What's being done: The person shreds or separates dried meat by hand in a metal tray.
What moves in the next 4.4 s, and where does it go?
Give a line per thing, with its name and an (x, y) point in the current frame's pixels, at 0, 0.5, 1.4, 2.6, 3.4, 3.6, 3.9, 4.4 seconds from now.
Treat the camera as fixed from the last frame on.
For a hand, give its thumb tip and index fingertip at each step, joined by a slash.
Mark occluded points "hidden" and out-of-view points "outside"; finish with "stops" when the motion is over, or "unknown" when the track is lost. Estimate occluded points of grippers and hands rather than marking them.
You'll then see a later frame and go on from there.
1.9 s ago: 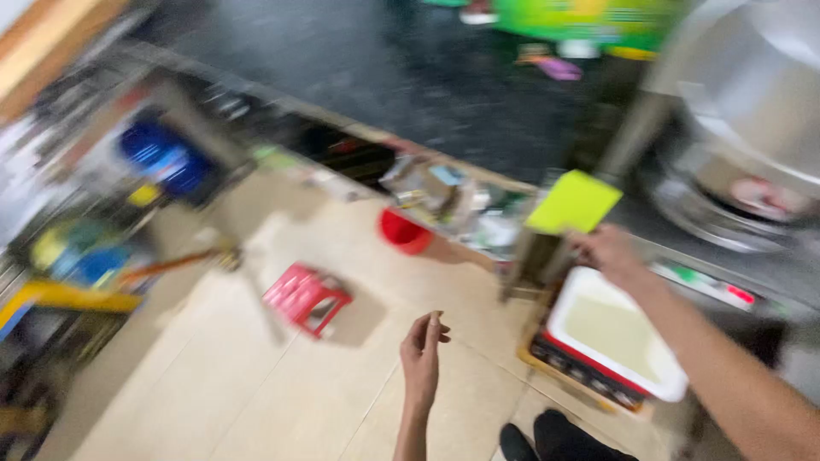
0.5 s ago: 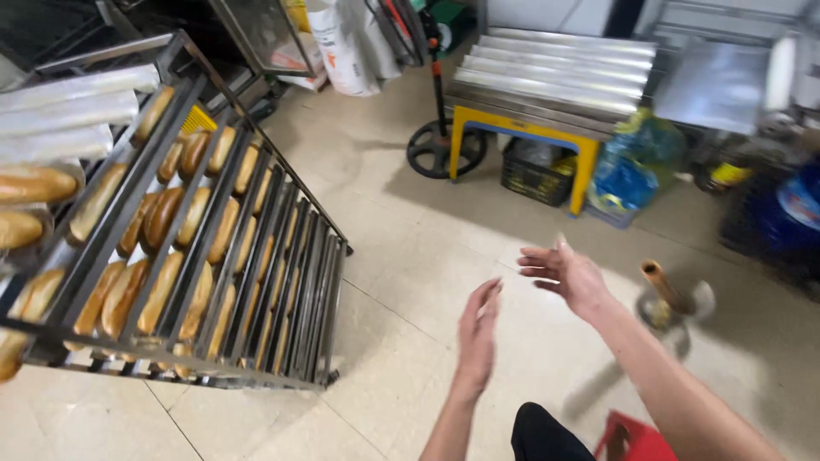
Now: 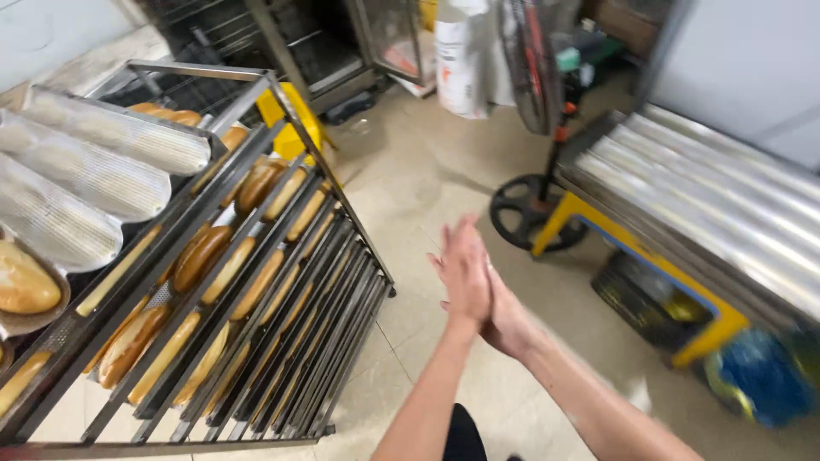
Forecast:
left hand: (477, 243)/(471, 219) (410, 113)/(423, 111) (254, 45)/(242, 53) (210, 169)/(220, 184) (208, 207)/(213, 220) (200, 206)/(200, 213) (201, 194)/(198, 196) (188, 186)/(186, 186)
right hand: (485, 265)/(453, 255) (417, 124)/(417, 120) (279, 108)/(277, 111) (142, 168)/(151, 167) (178, 187)/(183, 187) (155, 174)/(157, 181) (168, 175)/(167, 180) (182, 185)/(180, 192)

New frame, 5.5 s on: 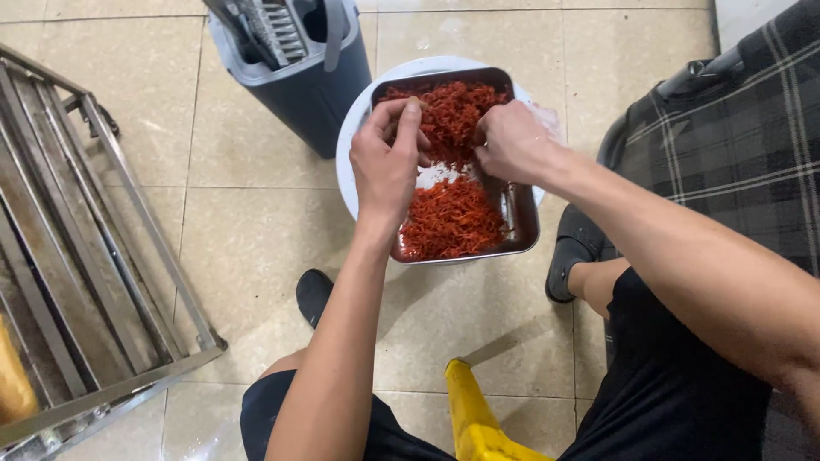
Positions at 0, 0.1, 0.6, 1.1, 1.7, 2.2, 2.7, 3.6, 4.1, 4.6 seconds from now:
small strip of red dried meat: (477, 133) (479, 136) (445, 131) (439, 130) (436, 128) (438, 127) (442, 123) (445, 117) stops
left hand: (415, 103)/(425, 110) (396, 101)/(408, 106) (416, 110)/(422, 118) (417, 120)/(437, 120) (416, 124)/(423, 102) (430, 126)/(422, 98) (429, 129)/(427, 97) (431, 126)/(439, 119) (421, 121)/(428, 111) (426, 122)/(433, 116)
right hand: (487, 148)/(486, 149) (485, 142)/(487, 142) (461, 131)/(452, 120) (455, 140)/(451, 127) (453, 139)/(449, 124) (454, 143)/(448, 128) (461, 129)/(457, 116) (463, 125)/(459, 112) (463, 117)/(457, 97) (457, 123)/(451, 102)

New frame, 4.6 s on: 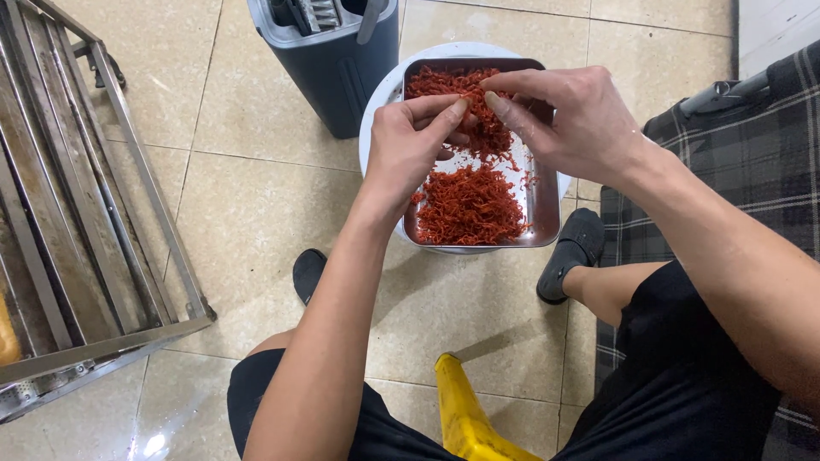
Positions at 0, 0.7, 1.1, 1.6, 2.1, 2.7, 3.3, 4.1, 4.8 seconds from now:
small strip of red dried meat: (474, 99) (480, 106) (483, 106) (486, 102) (487, 102) (475, 101) (469, 122) (476, 121) (478, 120)
left hand: (461, 103)/(466, 99) (470, 109)/(475, 105) (479, 113)/(477, 104) (480, 113)/(484, 102) (479, 115)/(483, 103) (445, 116)/(448, 114) (457, 122)/(465, 114) (468, 123)/(472, 118) (472, 122)/(473, 117)
right hand: (494, 107)/(489, 86) (497, 118)/(491, 101) (494, 115)/(489, 100) (497, 109)/(496, 101) (498, 113)/(497, 101) (511, 95)/(509, 86) (488, 135)/(482, 113) (490, 132)/(486, 114) (491, 129)/(488, 111)

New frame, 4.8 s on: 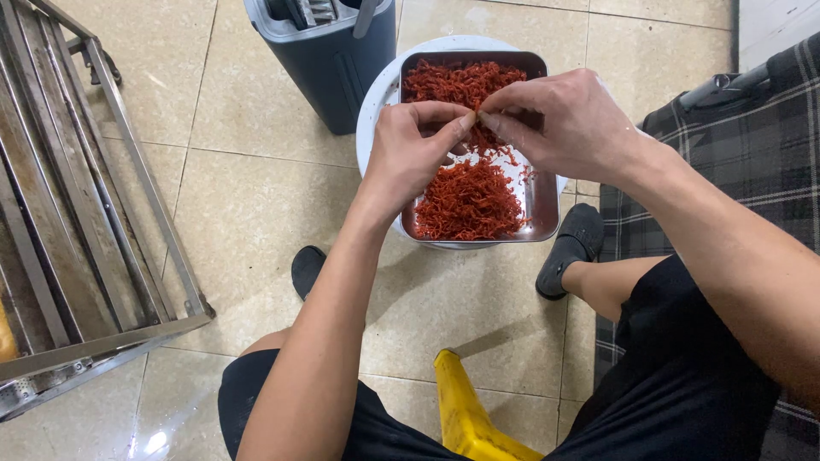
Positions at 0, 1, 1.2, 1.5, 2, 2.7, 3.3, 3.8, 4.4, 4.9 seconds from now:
small strip of red dried meat: (477, 115) (471, 113) (475, 113) (478, 109) (485, 87) (473, 115) (472, 123) (474, 129) (466, 143) (474, 159)
left hand: (470, 117)/(472, 112) (467, 118)/(469, 110) (470, 119)/(471, 111) (465, 114)/(466, 107) (450, 121)/(450, 119) (450, 118)/(462, 100) (466, 121)/(470, 84) (464, 127)/(470, 92) (448, 138)/(452, 125) (464, 153)/(463, 145)
right hand: (490, 123)/(486, 106) (484, 123)/(478, 106) (490, 121)/(484, 102) (494, 111)/(491, 96) (523, 69)/(525, 55) (495, 120)/(490, 99) (489, 130)/(486, 115) (494, 131)/(485, 113) (493, 152)/(498, 142) (495, 168)/(487, 146)

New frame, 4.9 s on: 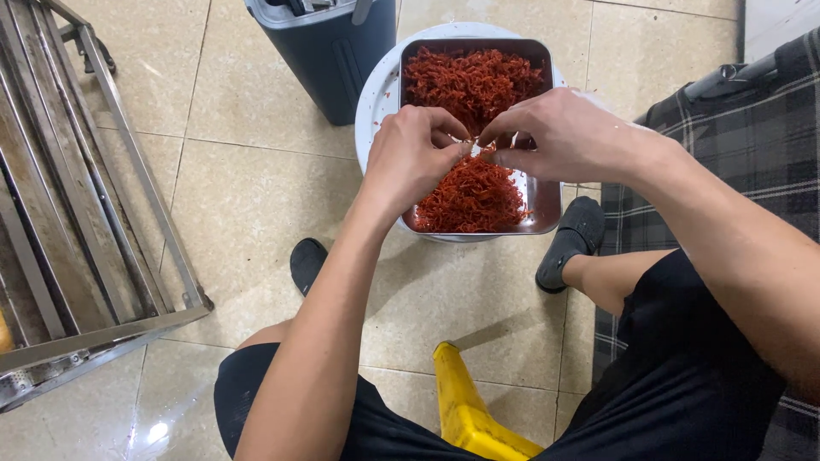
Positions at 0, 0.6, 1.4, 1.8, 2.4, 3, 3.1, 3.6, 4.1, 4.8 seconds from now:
clump of red dried meat: hidden hidden hidden hidden (479, 83) (471, 94) (471, 94) (468, 96) (462, 125) (468, 122)
left hand: (465, 145)/(464, 136) (473, 159)/(460, 164) (461, 146)/(453, 141) (439, 133)/(436, 129) (475, 122)/(468, 115) (469, 130)/(466, 118) (467, 128)/(464, 119) (462, 81)/(442, 59) (451, 73)/(493, 101) (470, 76)/(490, 106)
right hand: (497, 160)/(488, 138) (502, 120)/(501, 98) (478, 111)/(478, 70) (493, 70)/(486, 64) (492, 99)/(495, 66) (474, 102)/(469, 82) (478, 97)/(470, 77) (495, 97)/(481, 75) (481, 142)/(467, 101) (493, 110)/(489, 81)

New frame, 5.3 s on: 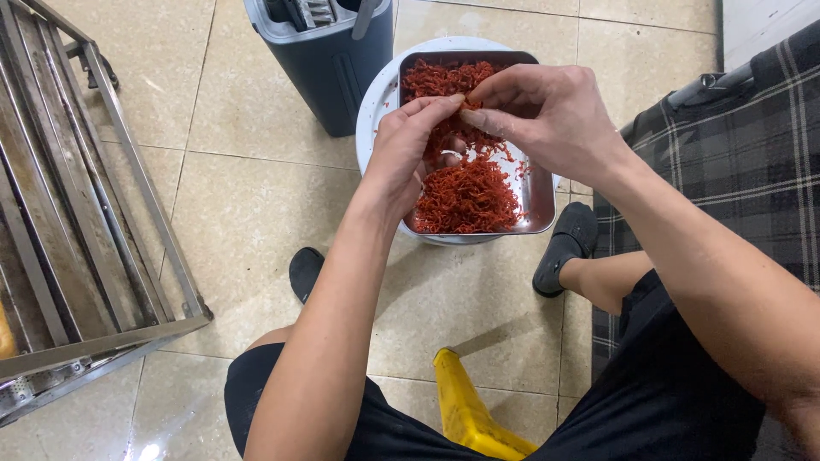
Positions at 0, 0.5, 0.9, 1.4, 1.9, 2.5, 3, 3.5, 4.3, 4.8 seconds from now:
left hand: (451, 98)/(461, 100) (454, 98)/(460, 94) (443, 91)/(450, 97) (441, 86)/(455, 105) (443, 86)/(454, 105) (449, 90)/(468, 107) (459, 98)/(470, 108) (458, 108)/(469, 103) (455, 100)/(466, 98) (465, 110)/(477, 107)
right hand: (477, 115)/(477, 98) (492, 93)/(477, 72) (488, 112)/(473, 101) (480, 120)/(470, 106) (477, 119)/(470, 103) (471, 121)/(471, 105) (486, 94)/(484, 91) (502, 73)/(501, 76) (495, 85)/(495, 87) (494, 90)/(493, 88)

